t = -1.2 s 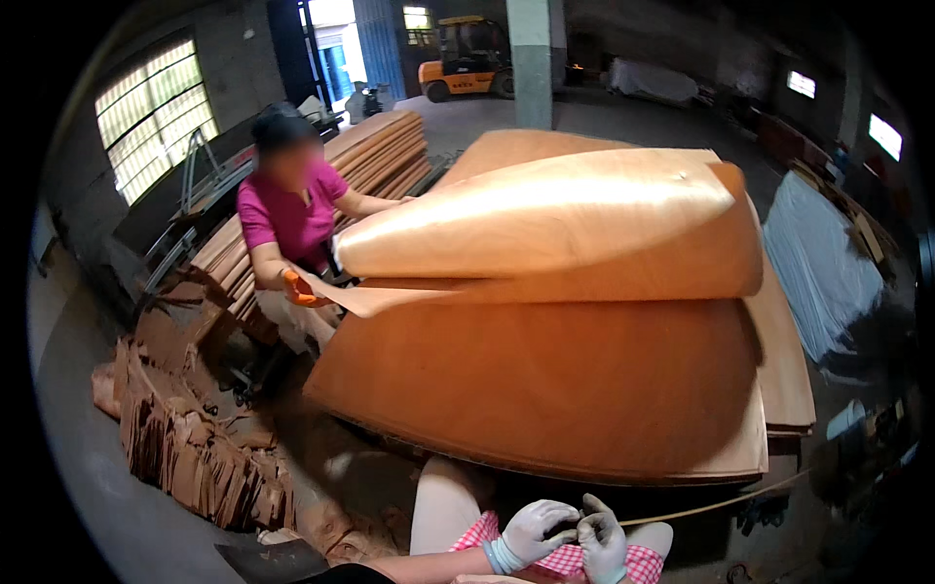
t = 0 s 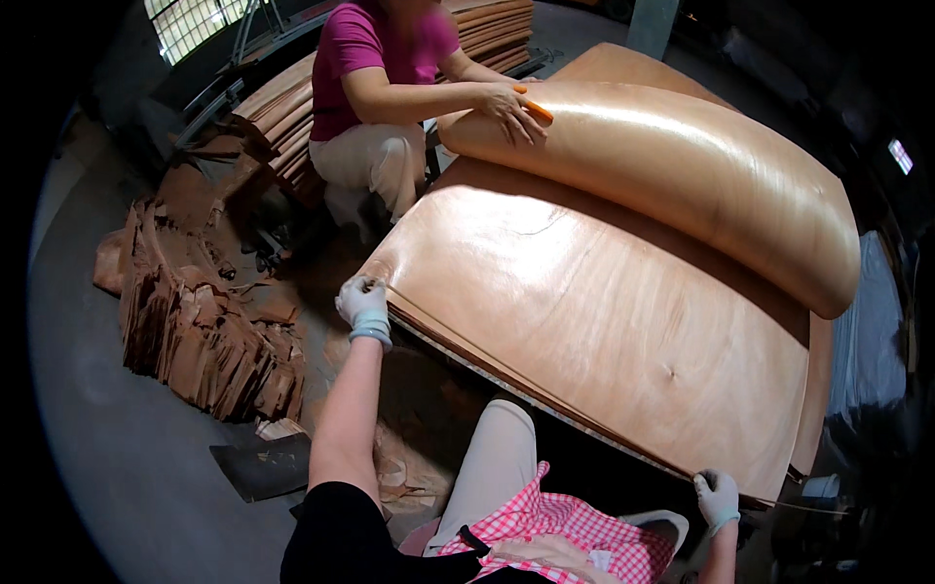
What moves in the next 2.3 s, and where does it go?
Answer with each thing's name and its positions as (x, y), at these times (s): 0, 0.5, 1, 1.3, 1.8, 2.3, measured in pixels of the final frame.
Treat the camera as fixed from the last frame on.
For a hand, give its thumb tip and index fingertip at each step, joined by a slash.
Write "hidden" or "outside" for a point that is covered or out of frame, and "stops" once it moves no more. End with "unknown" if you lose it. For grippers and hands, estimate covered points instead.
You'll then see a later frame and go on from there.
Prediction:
thin brown paper tape strip: (538, 394) (542, 397) (586, 419) (666, 455) (654, 453) (776, 522)
left hand: (373, 283)/(367, 286) (366, 283)/(357, 279) (442, 297)/(416, 269) (661, 447)/(673, 397) unknown
right hand: (697, 478)/(699, 478) (688, 468)/(692, 470) (672, 464)/(681, 466) (670, 461)/(674, 463) (760, 501)/(760, 498) (738, 505)/(737, 505)

